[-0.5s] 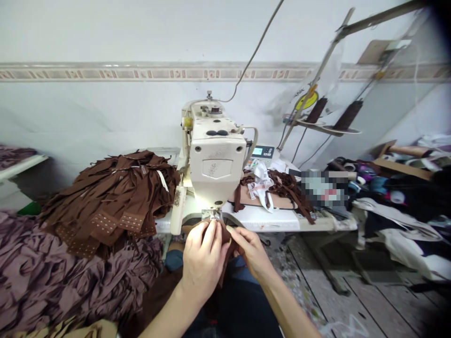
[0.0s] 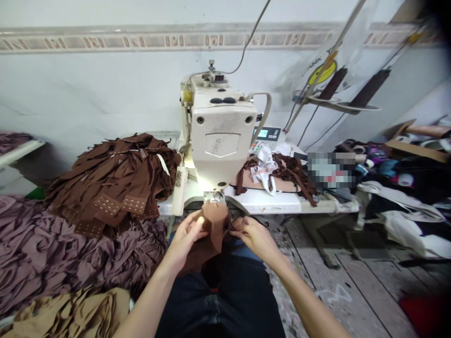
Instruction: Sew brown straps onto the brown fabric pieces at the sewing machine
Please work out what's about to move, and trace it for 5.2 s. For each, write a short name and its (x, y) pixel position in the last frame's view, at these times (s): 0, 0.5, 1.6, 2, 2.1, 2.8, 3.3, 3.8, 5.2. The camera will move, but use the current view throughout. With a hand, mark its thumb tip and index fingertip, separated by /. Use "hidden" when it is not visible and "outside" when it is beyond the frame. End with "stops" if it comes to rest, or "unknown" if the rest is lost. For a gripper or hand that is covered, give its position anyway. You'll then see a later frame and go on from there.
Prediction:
brown fabric piece: (210, 235) (208, 251) (218, 237) (223, 231) (225, 234) (223, 227) (222, 231) (213, 235) (205, 247)
brown strap: hidden hidden hidden hidden hidden hidden (295, 157) (288, 185) (213, 272)
left hand: (201, 218)/(201, 210) (230, 272)/(232, 278) (219, 234)/(227, 216) (223, 226)/(224, 207) (222, 226)/(224, 207) (210, 234)/(217, 218) (210, 240)/(214, 220) (241, 261)/(253, 249) (202, 260)/(204, 259)
right hand: (231, 231)/(233, 237) (233, 222)/(226, 224) (219, 201)/(222, 203) (228, 208)/(222, 215) (227, 221)/(223, 233) (300, 174)/(297, 176) (299, 152)/(294, 151) (301, 185)/(294, 177) (229, 272)/(216, 262)

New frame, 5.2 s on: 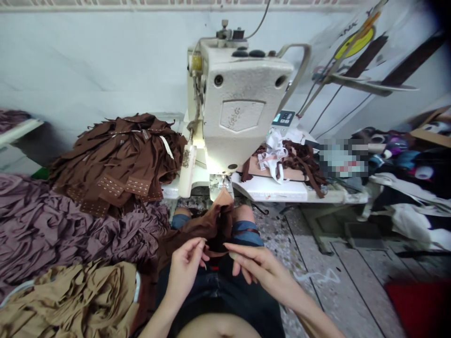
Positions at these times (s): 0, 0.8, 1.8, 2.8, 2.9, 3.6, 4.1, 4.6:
brown fabric piece: (208, 230) (208, 230) (214, 240) (224, 235) (224, 231) (229, 219) (213, 224) (219, 231)
brown strap: (216, 253) (239, 252) (229, 215) (228, 209) (229, 209) (228, 207) (227, 202) (223, 208)
left hand: (206, 241)/(206, 240) (239, 273)/(234, 272) (233, 216)/(226, 198) (218, 208)/(232, 198) (221, 207)/(232, 196) (219, 204)/(231, 190) (215, 205)/(213, 208) (222, 227)/(220, 216)
right hand: (233, 253)/(220, 243) (247, 235)/(243, 220) (226, 198)/(227, 209) (234, 203)/(234, 217) (235, 201)/(234, 216) (236, 195)/(236, 208) (231, 209)/(231, 225) (237, 211)/(238, 204)

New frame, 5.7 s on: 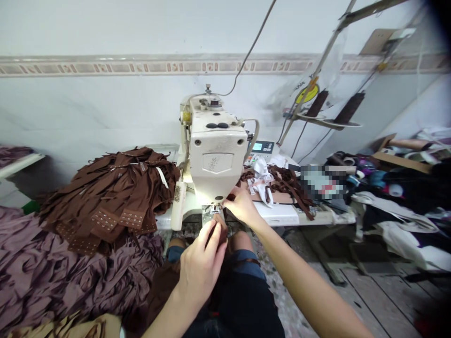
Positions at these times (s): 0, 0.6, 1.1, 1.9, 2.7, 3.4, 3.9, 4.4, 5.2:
brown fabric piece: (220, 246) (210, 248) (221, 250) (213, 298) (224, 257) (224, 264) (218, 264) (225, 262) (213, 262)
brown strap: (227, 201) (231, 213) (238, 223) hidden hidden hidden hidden hidden hidden
brown strap: hidden hidden hidden hidden hidden (239, 190) (237, 187) (249, 187) (236, 275)
left hand: (220, 241)/(221, 224) (193, 253)/(199, 234) (186, 281)/(179, 285) (214, 273)/(217, 282) (217, 240)/(224, 221) (208, 247)/(217, 236) unknown
right hand: (219, 200)/(216, 198) (231, 208)/(228, 208) (244, 240)/(244, 238) (209, 267)/(213, 269) (224, 213)/(224, 216) (243, 194)/(241, 196) (237, 163)/(238, 163) (254, 190)/(254, 192) (249, 269)/(251, 275)

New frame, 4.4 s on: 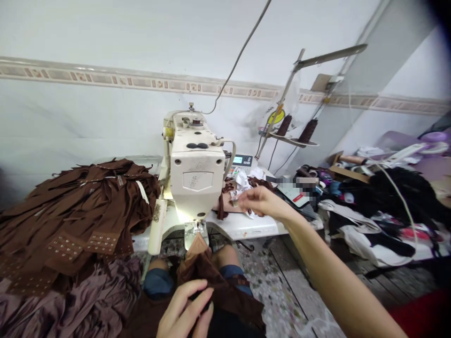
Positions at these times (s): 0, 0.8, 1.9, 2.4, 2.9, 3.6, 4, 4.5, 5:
brown fabric piece: (210, 282) (197, 285) (208, 297) (210, 290) (211, 286) (204, 280) (198, 283) (202, 317) (211, 302)
brown strap: (231, 201) (221, 297) (205, 259) (205, 260) (205, 257) (197, 256) (202, 253) (208, 253) (205, 229)
left hand: (203, 307)/(213, 290) (206, 315)/(209, 336) (202, 261)/(204, 247) (198, 259)/(208, 246) (199, 252)/(207, 239) (186, 256)/(186, 239) (191, 248)/(188, 260) (205, 273)/(209, 263) (199, 269)/(207, 248)
right hand: (236, 204)/(237, 205) (233, 289)/(236, 295) (206, 274)/(210, 286) (203, 232)/(209, 237) (210, 246)/(210, 256) (218, 249)/(218, 262) (192, 271)/(204, 264) (211, 240)/(212, 240) (206, 218)/(204, 220)

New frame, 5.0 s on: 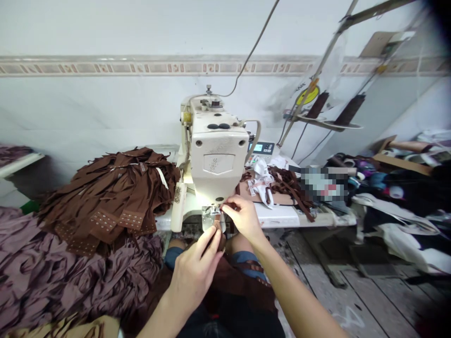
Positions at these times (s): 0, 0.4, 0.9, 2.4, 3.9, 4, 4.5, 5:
brown fabric piece: (227, 280) (231, 273) (225, 273) (227, 310) (229, 280) (230, 280) (230, 273) (227, 263)
brown strap: (221, 214) (225, 203) (227, 220) hidden hidden hidden hidden hidden
left hand: (215, 250)/(224, 232) (220, 239)/(224, 219) (212, 251)/(219, 229) (223, 284)/(229, 282) (215, 250)/(221, 237) (215, 250)/(221, 236) (222, 244)/(223, 228) (224, 237)/(223, 219)
right hand: (222, 204)/(220, 206) (221, 199)/(218, 198) (225, 216)/(222, 221) (221, 265)/(232, 278) (221, 244)/(215, 221) (222, 241)/(216, 221) (227, 235)/(220, 233) (226, 231)/(222, 242)

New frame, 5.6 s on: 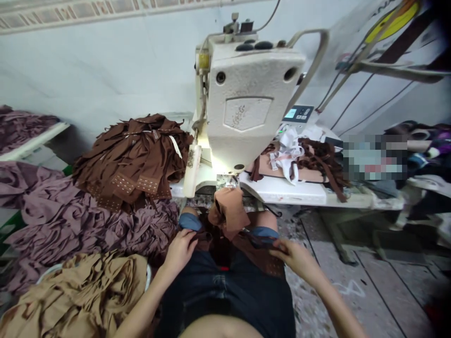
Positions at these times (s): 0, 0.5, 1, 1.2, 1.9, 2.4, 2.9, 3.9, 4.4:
brown fabric piece: (231, 225) (215, 239) (205, 248) (199, 258) (201, 264) (181, 247) (180, 257) (226, 257) (254, 247)
left hand: (195, 237)/(198, 234) (205, 251)/(206, 247) (209, 238)/(211, 242) (201, 230)/(202, 235) (184, 238)/(184, 241) (170, 234)/(169, 236) (180, 231)/(180, 234) (245, 242)/(244, 240) (255, 243)/(261, 232)
right hand: (268, 251)/(273, 249) (231, 238)/(228, 238) (212, 252)/(212, 230) (201, 271)/(203, 269) (240, 252)/(241, 249) (258, 245)/(266, 253) (189, 276)/(200, 277) (237, 233)/(250, 249) (273, 221)/(274, 224)

